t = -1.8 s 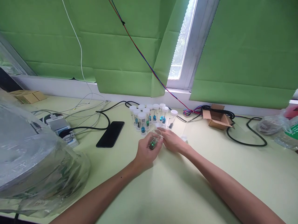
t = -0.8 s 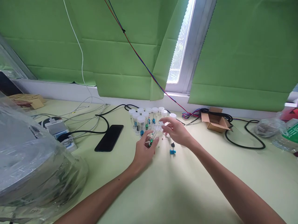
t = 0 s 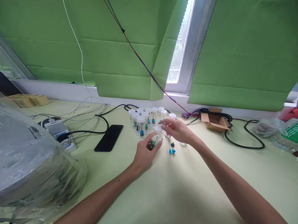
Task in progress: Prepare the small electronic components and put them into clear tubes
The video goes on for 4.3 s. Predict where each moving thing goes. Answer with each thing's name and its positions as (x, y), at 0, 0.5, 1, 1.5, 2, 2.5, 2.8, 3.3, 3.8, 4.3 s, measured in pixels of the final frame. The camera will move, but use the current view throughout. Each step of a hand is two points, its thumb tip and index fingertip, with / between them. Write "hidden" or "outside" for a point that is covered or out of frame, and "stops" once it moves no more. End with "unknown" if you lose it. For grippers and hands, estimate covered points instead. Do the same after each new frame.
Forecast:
clear tube with white end cap: (163, 129) (163, 134) (164, 134) (163, 135) (163, 136) (162, 137) stops
left hand: (161, 142)/(159, 136) (163, 144)/(162, 137) (163, 145)/(162, 138) (163, 145)/(162, 139) stops
right hand: (162, 127)/(159, 126) (160, 132)/(162, 133) (159, 131)/(165, 137) (161, 130)/(167, 136) (162, 131)/(169, 135) (163, 132)/(168, 135) (163, 131)/(167, 135) (163, 131)/(167, 136) (164, 131)/(166, 138) (165, 132)/(166, 139)

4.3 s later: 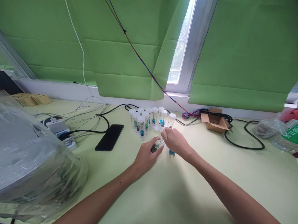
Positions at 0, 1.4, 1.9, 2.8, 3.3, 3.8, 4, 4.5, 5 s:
right hand: (165, 132)/(166, 139) (159, 134)/(165, 137) (158, 133)/(164, 137) (158, 136)/(163, 137) (158, 136)/(164, 137) (158, 135)/(165, 138) (157, 135)/(164, 138) (157, 135)/(162, 138) (159, 137)/(163, 138)

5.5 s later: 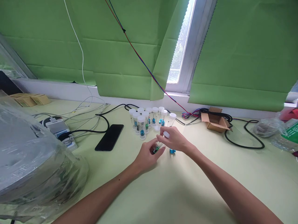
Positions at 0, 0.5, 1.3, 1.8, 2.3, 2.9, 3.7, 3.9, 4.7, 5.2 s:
small green component with wire leads: (156, 149) (156, 150) (156, 149) (154, 143) (154, 143) (155, 143) (156, 137) (156, 138) (157, 134) (157, 131)
clear tube with white end cap: (163, 139) (163, 139) (161, 138) (157, 135) (157, 136) (157, 136) (157, 133) (156, 134) (157, 130) (157, 128)
left hand: (165, 147)/(162, 149) (166, 148)/(162, 150) (164, 146)/(160, 148) (161, 141)/(161, 140) (161, 141)/(162, 140) (161, 141)/(160, 139) (157, 143)/(158, 137) (155, 143)/(157, 141) (155, 142)/(154, 143) (156, 142)/(158, 143)
right hand: (160, 136)/(165, 139) (162, 137)/(167, 138) (157, 137)/(160, 135) (156, 137)/(154, 128) (154, 135)/(156, 131) (154, 133)/(160, 133) (155, 132)/(157, 125) (155, 133)/(155, 123) (163, 140)/(160, 140) (160, 142)/(157, 135)

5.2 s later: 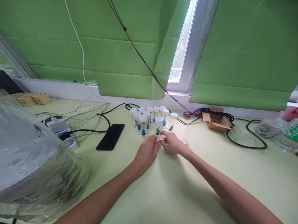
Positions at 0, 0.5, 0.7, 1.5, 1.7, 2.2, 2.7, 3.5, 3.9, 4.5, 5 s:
white round tube cap: (158, 128) (158, 128) (158, 128) (158, 128) (158, 128) (159, 127) (161, 135) stops
clear tube with white end cap: (185, 135) (185, 135) (185, 135) (185, 135) (185, 135) (185, 135) (186, 134) (187, 132) (186, 132) (181, 130) (181, 130)
left hand: (157, 142)/(159, 142) (156, 142)/(157, 140) (156, 143)/(157, 142) (159, 145)/(159, 148) (161, 146)/(160, 152) (162, 149)/(161, 155) (161, 149)/(162, 150) (162, 148)/(164, 148) (162, 149)/(164, 151) (163, 149)/(164, 152) (171, 154)/(174, 148)
right hand: (162, 141)/(158, 135) (160, 142)/(157, 131) (160, 142)/(156, 132) (165, 132)/(160, 127) (165, 134)/(160, 124) (163, 136)/(158, 129) (170, 142)/(161, 137) (187, 123)/(186, 117) (184, 129)/(182, 125) (179, 127)/(178, 119) (184, 115)/(186, 110)

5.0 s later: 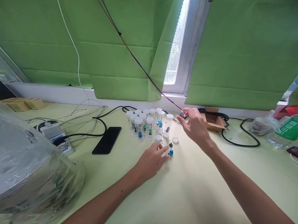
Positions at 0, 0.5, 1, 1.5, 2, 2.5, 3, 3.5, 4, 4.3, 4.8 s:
small blue component with wire leads: (171, 152) (169, 155) (168, 157) (165, 156) (158, 148) (156, 146) stops
dark cone-shaped component with thin stem: (171, 145) (171, 145) hidden hidden hidden hidden (168, 136) hidden hidden hidden hidden
left hand: (168, 156)/(170, 150) (168, 157)/(171, 155) (169, 160)/(168, 161) (166, 159)/(165, 157) (159, 150)/(160, 148) (159, 149)/(158, 145) (158, 149)/(159, 143) (159, 147)/(160, 143) stops
right hand: (179, 117)/(182, 112) (167, 136)/(169, 140) (167, 141)/(168, 144) (165, 144)/(163, 144) (166, 144)/(162, 143) (166, 144)/(163, 143) (169, 143)/(166, 139) (168, 143)/(164, 140) (168, 143)/(166, 145) stops

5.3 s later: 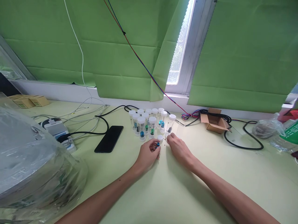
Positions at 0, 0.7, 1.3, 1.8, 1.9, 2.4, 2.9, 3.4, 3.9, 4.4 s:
small blue component with wire leads: (158, 144) (158, 146) (160, 147) (160, 148) (160, 148) (163, 151) (166, 156) (165, 157) stops
dark cone-shaped component with thin stem: hidden (170, 144) (170, 145) (169, 145) (169, 145) (168, 147) (168, 150) (167, 150) (167, 151) (165, 151)
left hand: (162, 146)/(162, 143) (162, 147)/(161, 144) (163, 149)/(165, 147) (163, 149)/(165, 147) (163, 149)/(165, 147) (166, 153)/(168, 151) (170, 151)/(173, 154) (169, 149)/(173, 155) (170, 150)/(172, 155) (169, 148)/(172, 152)
right hand: (170, 141)/(169, 145) (171, 143)/(170, 145) (172, 142)/(170, 144) (172, 142)/(169, 144) (172, 142)/(169, 144) (171, 143)/(168, 146) (170, 144)/(169, 141) (171, 144)/(169, 143) (170, 146)/(167, 144) (168, 148)/(163, 145)

